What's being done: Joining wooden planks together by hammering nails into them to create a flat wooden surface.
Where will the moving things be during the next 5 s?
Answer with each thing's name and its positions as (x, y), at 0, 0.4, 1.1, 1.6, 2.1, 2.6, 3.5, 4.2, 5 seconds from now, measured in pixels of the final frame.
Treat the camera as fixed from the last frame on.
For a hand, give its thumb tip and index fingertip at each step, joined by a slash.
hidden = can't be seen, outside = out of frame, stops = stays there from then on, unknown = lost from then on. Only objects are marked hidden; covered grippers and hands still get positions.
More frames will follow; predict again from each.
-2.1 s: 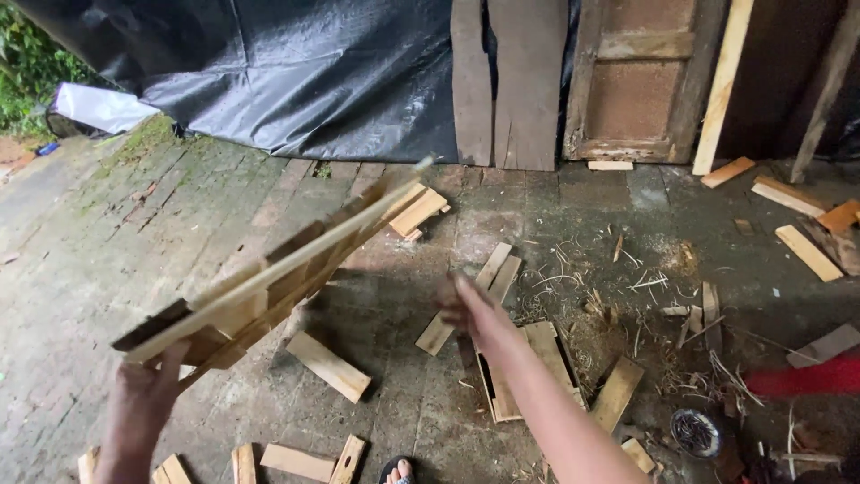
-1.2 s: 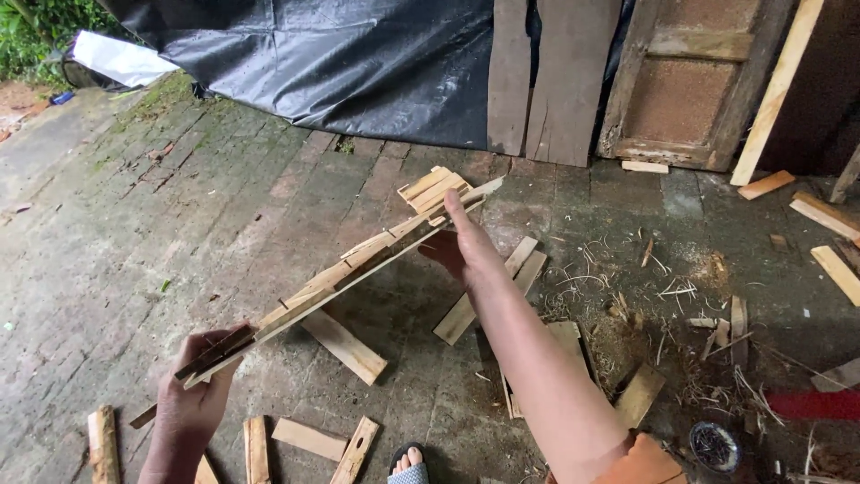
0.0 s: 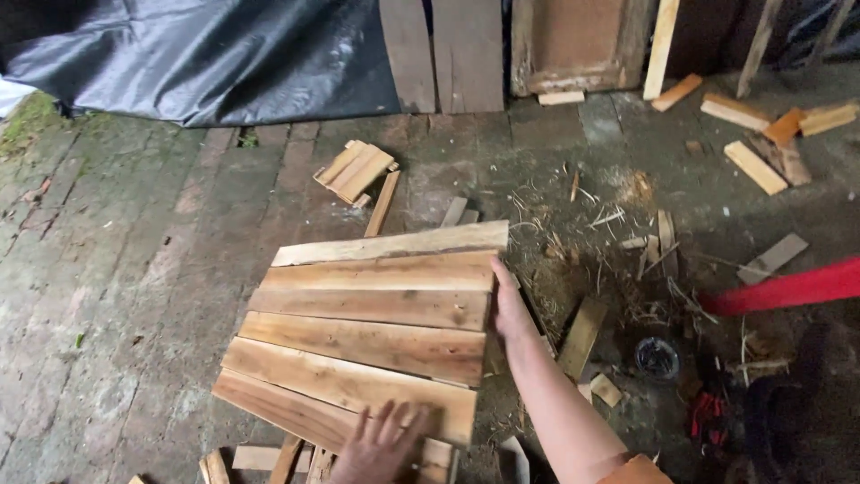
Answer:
wooden plank panel: (365, 336) (386, 347) (389, 338) (381, 342) (388, 329) (390, 326) (380, 334) (378, 338) (376, 343)
left hand: (405, 439)/(425, 410) (463, 457)/(481, 437) (476, 466)/(494, 443) (489, 307)/(488, 289) (497, 287)/(494, 290) (502, 282)/(502, 288) (501, 295)/(496, 289) (504, 307)/(491, 310) (502, 308)/(492, 303)
right hand: (489, 254)/(467, 266) (527, 309)/(509, 313) (532, 297)/(540, 282) (518, 295)/(523, 289) (536, 294)/(532, 283) (523, 294)/(531, 301) (515, 310)/(520, 295) (516, 312)/(522, 302) (514, 311)/(522, 294)

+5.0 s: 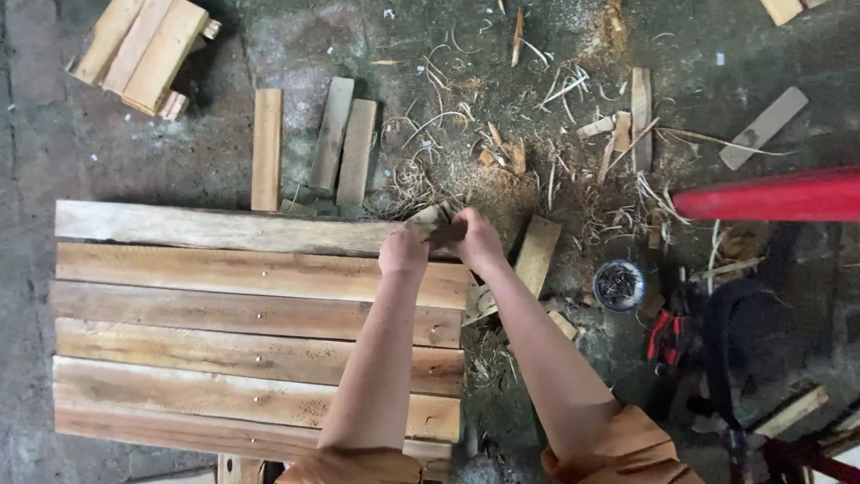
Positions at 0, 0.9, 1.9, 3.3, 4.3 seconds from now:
small metal nail: hidden hidden (624, 285) (448, 230) (442, 237)
left hand: (428, 244)/(415, 236) (428, 246)/(414, 248) (432, 243)/(418, 243) (426, 239)/(423, 235) (446, 240)/(433, 231)
right hand: (443, 248)/(453, 222) (621, 289)/(619, 282) (626, 287)/(630, 288) (455, 235)/(450, 228) (450, 238)/(450, 237)

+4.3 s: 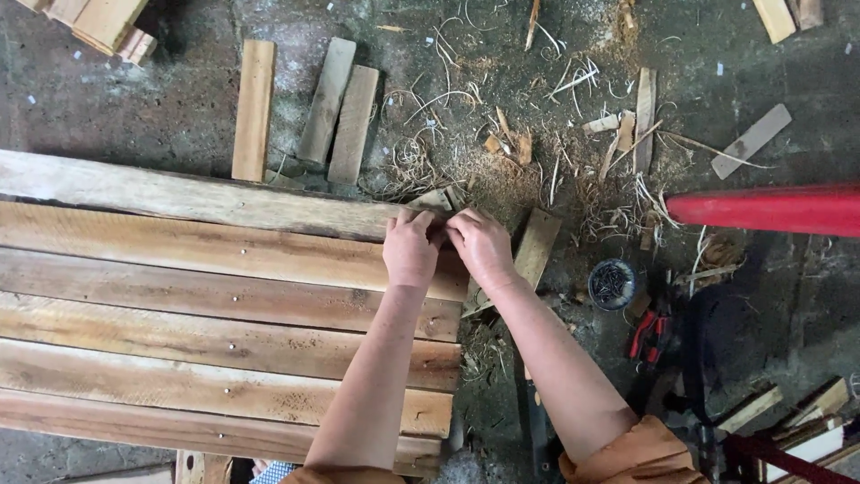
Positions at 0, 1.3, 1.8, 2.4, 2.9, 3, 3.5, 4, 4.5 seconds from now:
claw hammer: (533, 390) (533, 390) (533, 390) (533, 390) (533, 390) (533, 390) (533, 390) (531, 364) (554, 378)
right hand: (451, 230)/(451, 230) (470, 221)/(477, 210) (451, 237)/(446, 231) (450, 234)/(445, 230) (536, 305)/(530, 296) (546, 322)/(539, 316) (539, 328)/(535, 318) (518, 370)/(534, 365) (543, 385)/(547, 400)

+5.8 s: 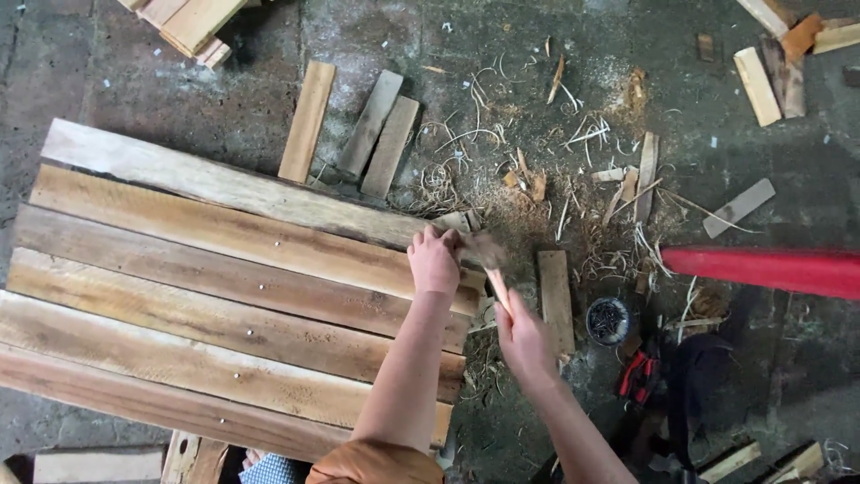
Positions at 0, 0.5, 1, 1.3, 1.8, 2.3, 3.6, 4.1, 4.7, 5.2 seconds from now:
wooden plank panel: (249, 298) (249, 297) (251, 297) (252, 298) (250, 299) (249, 305) (291, 297) (291, 299) (260, 304) (252, 302)
claw hammer: (500, 290) (505, 296) (514, 297) (534, 335) (513, 362) hidden (515, 373) stops
small metal nail: hidden hidden hidden hidden hidden hidden hidden (608, 315) (542, 282) (484, 246)
left hand: (459, 250)/(454, 248) (458, 250)/(453, 247) (460, 252)/(455, 246) (457, 252)/(451, 239) (448, 249)/(431, 238) (430, 244)/(429, 240) (440, 255)/(428, 251) (442, 256)/(429, 252) (446, 255)/(435, 249) (445, 252)/(438, 249)
right hand: (493, 313)/(501, 299) (501, 312)/(505, 303) (507, 318)/(510, 309) (522, 348)/(519, 352) (505, 374)/(521, 354) (453, 265)/(457, 251) (602, 329)/(603, 330) (618, 309)/(614, 307) (546, 285)/(544, 273) (496, 247)/(496, 243)

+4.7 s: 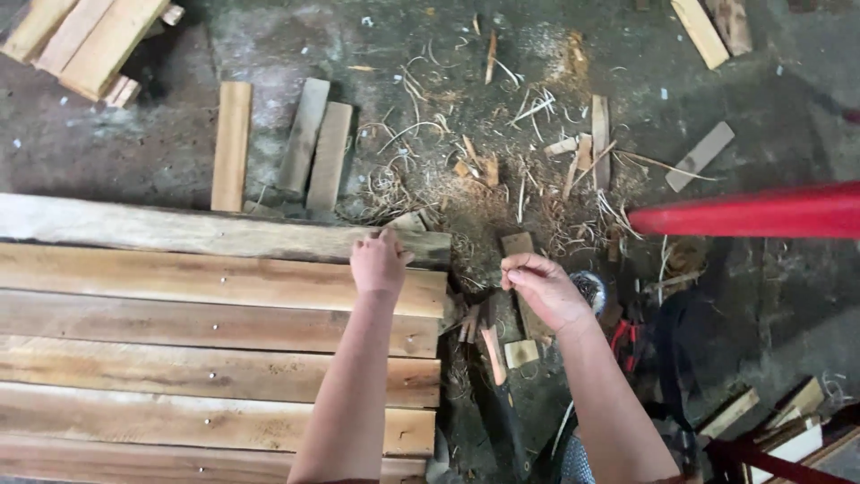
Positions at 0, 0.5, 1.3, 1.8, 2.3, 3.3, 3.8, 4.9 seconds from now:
claw hammer: (497, 368) (497, 368) (497, 368) (497, 368) (497, 368) (497, 368) (501, 357) (466, 297)
small metal nail: (505, 273) (437, 248) (415, 239) (414, 242) (414, 244) hidden hidden hidden
left hand: (409, 259)/(396, 256) (407, 257)/(398, 255) (414, 258)/(407, 243) (407, 256)/(407, 239) (419, 249)/(411, 240) (419, 254)/(412, 249) stops
right hand: (510, 275)/(506, 263) (448, 247)/(448, 242) (420, 245)/(416, 240) (418, 248)/(415, 243) (419, 251)/(416, 247) (474, 286)/(481, 280) (501, 377)/(509, 358) (463, 317)/(468, 302)

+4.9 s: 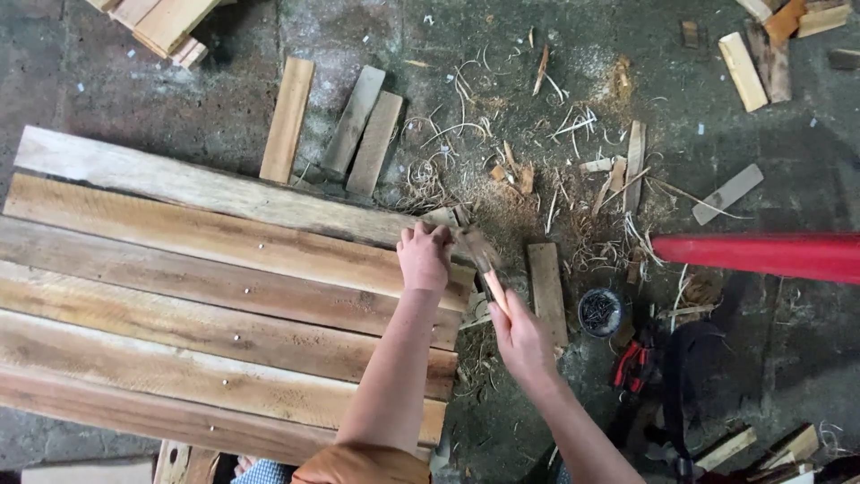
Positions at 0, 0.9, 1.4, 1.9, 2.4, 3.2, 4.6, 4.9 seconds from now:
claw hammer: (497, 293) (490, 293) (491, 293) (491, 291) (488, 290) (522, 347) hidden hidden
short brown wooden board: (547, 294) (547, 294) (547, 294) (547, 294) (547, 294) (547, 294) (498, 271) (482, 265)
left hand: (448, 249)/(445, 245) (450, 248)/(444, 245) (446, 245)/(443, 242) (440, 250)/(426, 233) (434, 233)/(424, 232) (437, 240)/(426, 231) (436, 246)/(425, 240) (438, 247)/(426, 240)
right hand: (489, 312)/(495, 300) (480, 312)/(490, 299) (480, 311)/(490, 296) (488, 314)/(492, 301) (489, 318)/(494, 301) (515, 361)/(519, 359) (491, 323)/(518, 303) (473, 314)/(502, 291)

